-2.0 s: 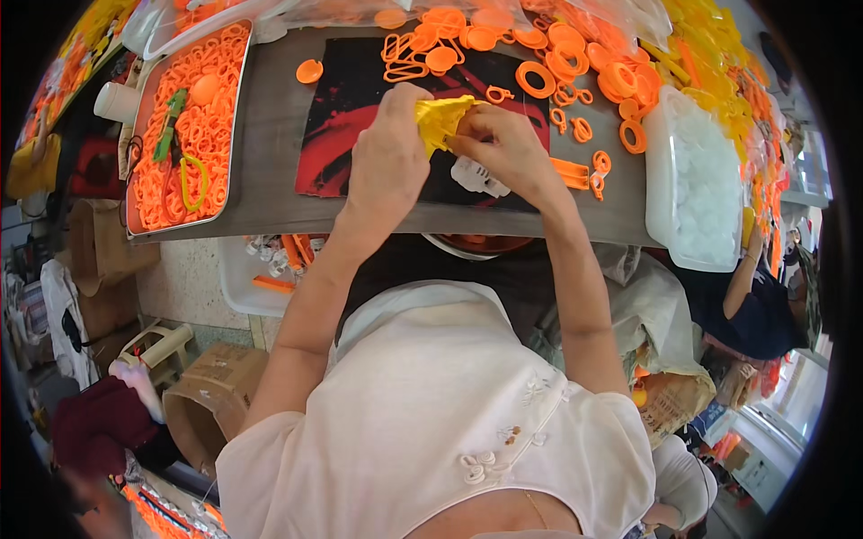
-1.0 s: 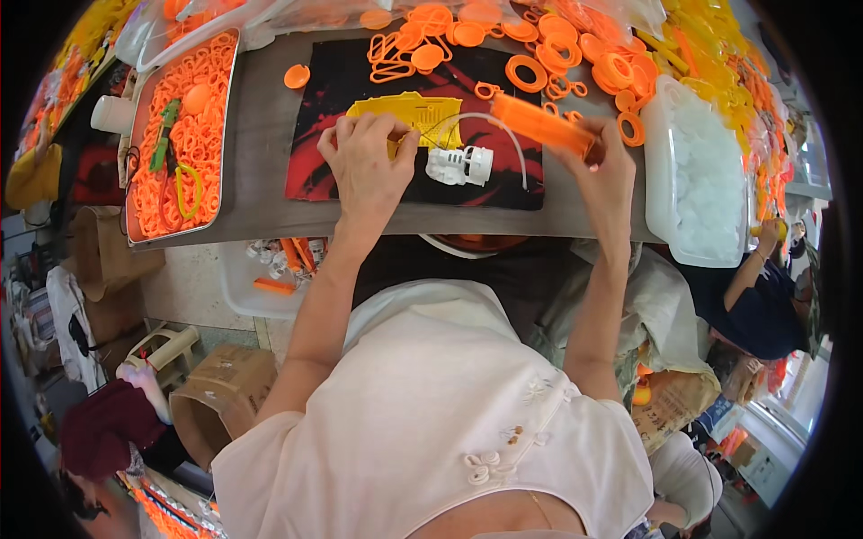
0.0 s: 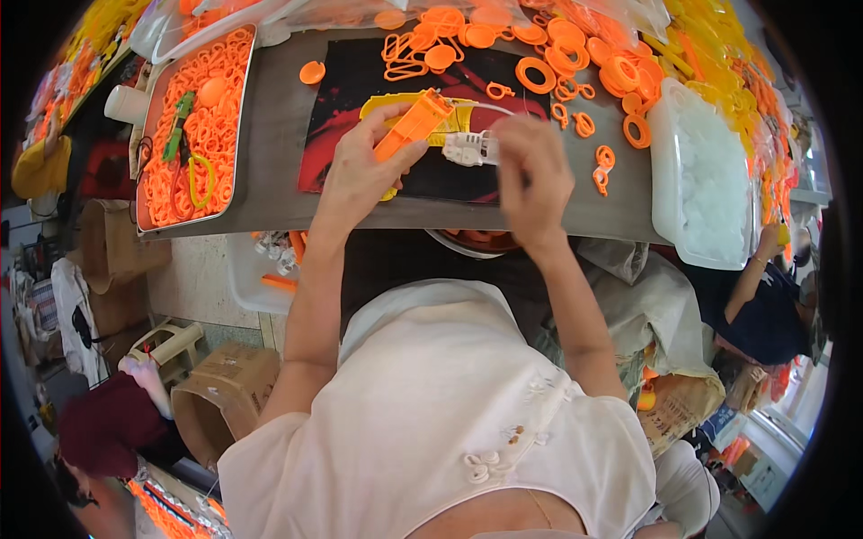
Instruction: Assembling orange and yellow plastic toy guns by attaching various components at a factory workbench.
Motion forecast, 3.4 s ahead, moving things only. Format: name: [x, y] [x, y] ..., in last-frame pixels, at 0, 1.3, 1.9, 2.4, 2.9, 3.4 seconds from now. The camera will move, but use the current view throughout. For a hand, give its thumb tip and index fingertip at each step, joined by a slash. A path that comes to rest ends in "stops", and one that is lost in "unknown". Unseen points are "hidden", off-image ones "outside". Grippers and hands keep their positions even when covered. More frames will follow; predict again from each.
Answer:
orange rectangular battery holder: [413, 125] [378, 143] [374, 140] [371, 141] [378, 138] [378, 139]
white motor unit with tube: [469, 150] [469, 150] [469, 150] [449, 144] [443, 123] [449, 121]
left hand: [426, 148]/[408, 116] [391, 162]/[370, 128] [389, 159]/[368, 126] stops
right hand: [495, 150]/[487, 133] [425, 124]/[425, 108] [432, 125]/[418, 116] [445, 115]/[449, 105] [486, 86]/[495, 84] [526, 73]/[524, 61]

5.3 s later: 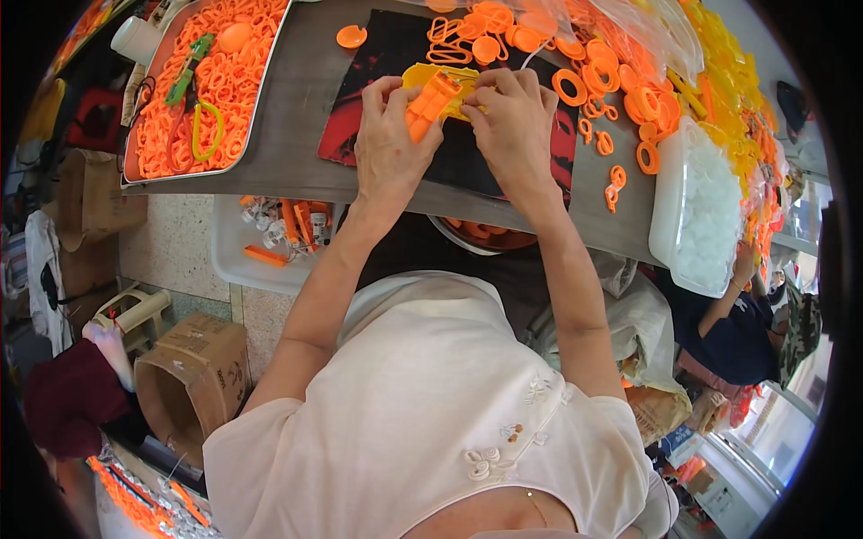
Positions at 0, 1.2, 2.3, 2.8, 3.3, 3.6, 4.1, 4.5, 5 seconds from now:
yellow toy gun shell: [438, 86] [457, 93] [493, 98] [474, 90] [477, 85] [489, 95] [477, 91] [466, 83] [449, 84]
orange rectangular battery holder: [429, 105] [423, 103] [432, 91] [433, 88] [430, 92] [425, 91] [423, 113] stops
white motor unit with tube: hidden [494, 109] [494, 109] [494, 109] [494, 109] [494, 109] [472, 122] [475, 124] [480, 128]
orange ring trigger: hidden [529, 108] hidden [452, 113] [453, 115] [454, 119] [455, 128] stops
left hand: [432, 123]/[412, 92] [429, 121]/[409, 88] [440, 98]/[444, 64] [448, 100]/[442, 71] [447, 105]/[438, 75] [444, 106]/[441, 63] [422, 133]/[425, 96] [428, 136]/[433, 112] [430, 136]/[435, 113]
right hand: [466, 107]/[472, 103] [496, 122]/[502, 101] [457, 151]/[454, 126] [464, 150]/[457, 124] [462, 155]/[451, 127] [459, 150]/[452, 123] [473, 94]/[468, 80] [464, 93]/[460, 81] [454, 76]/[449, 71]

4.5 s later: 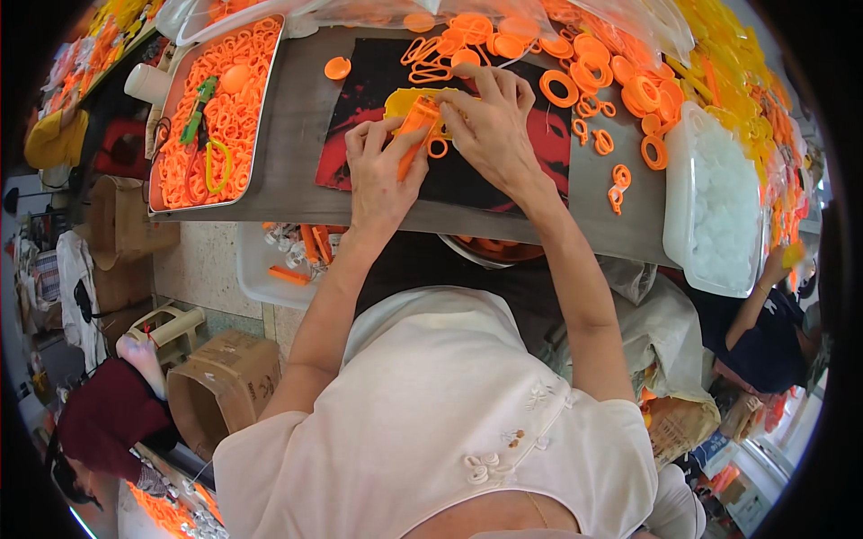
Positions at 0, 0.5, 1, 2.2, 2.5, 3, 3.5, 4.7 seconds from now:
yellow toy gun shell: [415, 105] [414, 108] [427, 107] [439, 104] [440, 103] [456, 118] [460, 118] [457, 132]
orange rectangular battery holder: [414, 132] [417, 130] [408, 118] [410, 117] [412, 117] [423, 124] [431, 120] [403, 140]
white motor unit with tube: [465, 139] [471, 141] [467, 135] [458, 139] [459, 141] [491, 138] [497, 120] [464, 105]
left hand: [421, 155]/[422, 131] [423, 155]/[424, 132] [417, 140]/[416, 119] [411, 140]/[416, 119] [414, 142]/[417, 123] [445, 127]/[444, 108] [450, 129]/[450, 116] [453, 123]/[467, 84]
right hand: [447, 109]/[443, 98] [437, 94]/[435, 89] [459, 103]/[450, 95] [462, 159]/[455, 120] [463, 161]/[455, 120] [495, 157]/[488, 117] [516, 99]/[505, 130] [470, 181]/[484, 145]

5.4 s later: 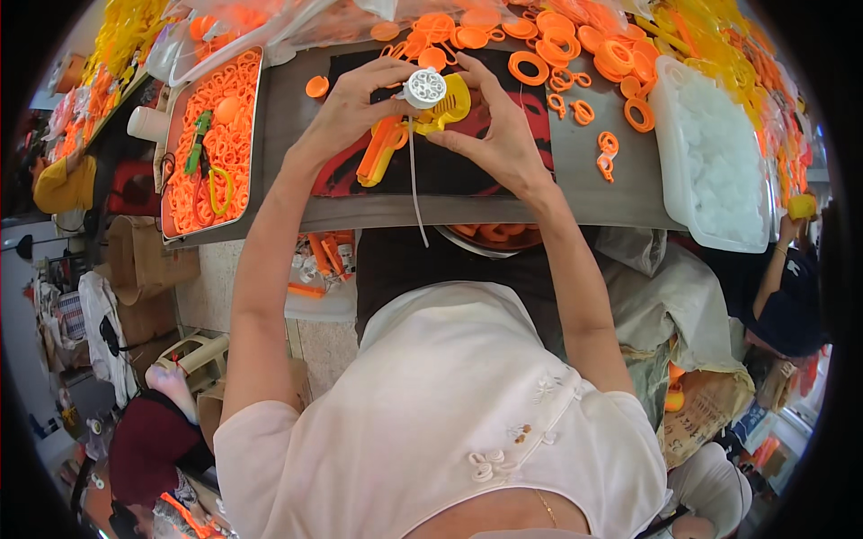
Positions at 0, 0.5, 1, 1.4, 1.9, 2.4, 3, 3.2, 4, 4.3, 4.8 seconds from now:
yellow toy gun shell: [434, 116] [432, 114] [429, 118] [430, 116] [442, 127] [423, 107] [391, 126] [314, 115] [302, 77] stops
orange rectangular battery holder: [379, 148] [380, 150] [379, 151] [381, 150] [408, 129] [421, 136] hidden hidden [283, 102] stops
white motor unit with tube: [423, 90] [434, 89] [443, 89] [447, 89] [457, 116] [461, 112] [427, 124] [342, 106] [327, 67] stops
orange ring trigger: [401, 135] [401, 136] [412, 140] [419, 143] [428, 147] hidden hidden hidden [300, 96] stops
clear plastic bag: [452, 11] [452, 11] [452, 11] [452, 11] [452, 11] [452, 11] [452, 11] [452, 11] outside outside outside
left hand: [412, 107]/[423, 75] [422, 112]/[435, 80] [423, 108]/[435, 77] [427, 107]/[438, 77] [430, 112]/[426, 102] [439, 153]/[448, 131] [403, 159]/[405, 128] [331, 137]/[327, 110] outside [475, 29]/[469, 10] [477, 21]/[465, 6]
right hand: [433, 138]/[459, 57] [434, 137]/[460, 58] [431, 131]/[458, 58] [432, 131]/[457, 60] [464, 152]/[463, 107] [460, 133]/[459, 108] [465, 150]/[473, 104] [497, 130]/[497, 106] [494, 37]/[501, 20] [527, 23]/[527, 14] outside

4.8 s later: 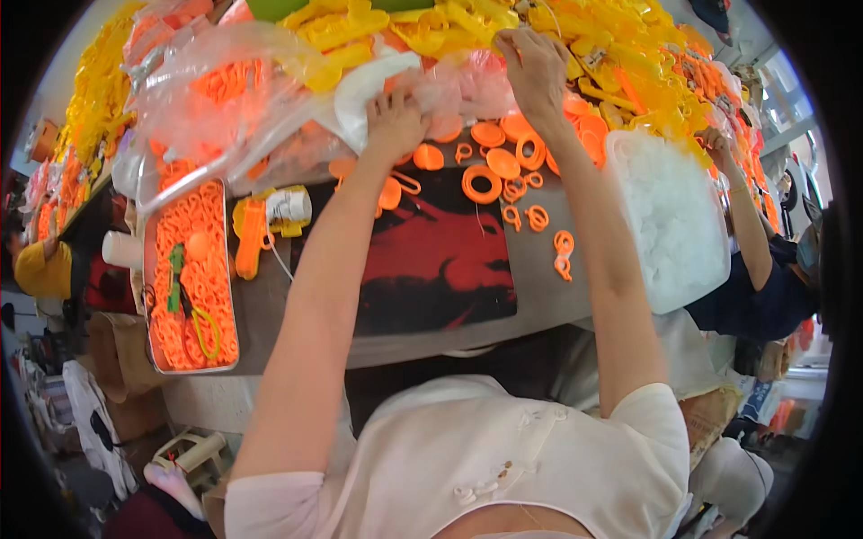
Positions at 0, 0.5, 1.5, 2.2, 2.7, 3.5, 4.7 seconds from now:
clear plastic bag: [431, 92] [412, 140] [417, 150] stops
yellow toy gun shell: hidden [376, 254] [363, 201] [369, 206] [369, 206] [376, 233] [377, 245]
white motor unit with tube: hidden hidden hidden [294, 380] [436, 384] [440, 278] [440, 278]
orange rectangular battery holder: hidden hidden hidden [328, 391] [393, 381] [519, 273] [519, 273]
left hand: [425, 121]/[412, 104] [359, 158]/[342, 121] [327, 356]/[308, 346] [290, 386]/[272, 389] [313, 310]/[297, 305] [364, 239]/[349, 213] [367, 249]/[361, 220]
right hand: [495, 49]/[498, 43] [381, 277]/[370, 250] [391, 246]/[386, 230] [336, 390]/[327, 364] [436, 354]/[400, 343] [414, 238]/[415, 231] [400, 257]/[415, 247]

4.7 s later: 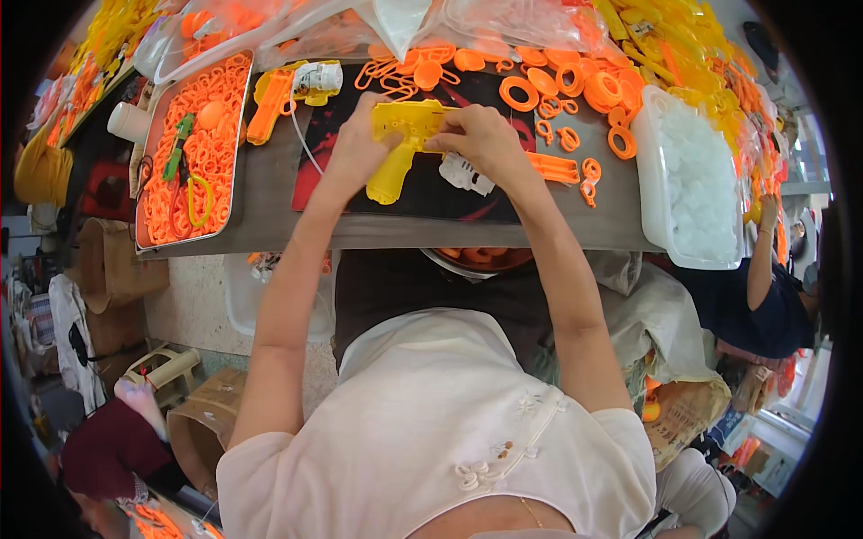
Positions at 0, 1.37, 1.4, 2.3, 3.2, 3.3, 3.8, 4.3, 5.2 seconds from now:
yellow toy gun shell: [407, 129] [403, 115] [403, 115] [401, 116] [409, 121] [411, 124] [415, 127] [415, 127] [441, 140]
white motor unit with tube: [465, 172] [465, 172] [465, 172] hidden [454, 139] [449, 140] [456, 141] [461, 128] [446, 124]
orange rectangular battery holder: [552, 168] [412, 138] [402, 144] [398, 137] [395, 141] [388, 139] [392, 137] [395, 137] [389, 179]
left hand: [396, 131]/[397, 101] [370, 120]/[371, 112] [373, 121]/[376, 115] [409, 152]/[408, 133] [397, 159]/[397, 143] [395, 158]/[395, 143] [395, 151]/[393, 137] [397, 151]/[395, 130] [420, 129]/[445, 99]
right hand: [429, 145]/[444, 141] [430, 177]/[398, 160] [422, 201]/[388, 189] [437, 116]/[431, 103] [449, 153]/[449, 115] [459, 155]/[458, 120] [470, 133]/[473, 126] [468, 117]/[467, 115] [449, 209]/[454, 201]

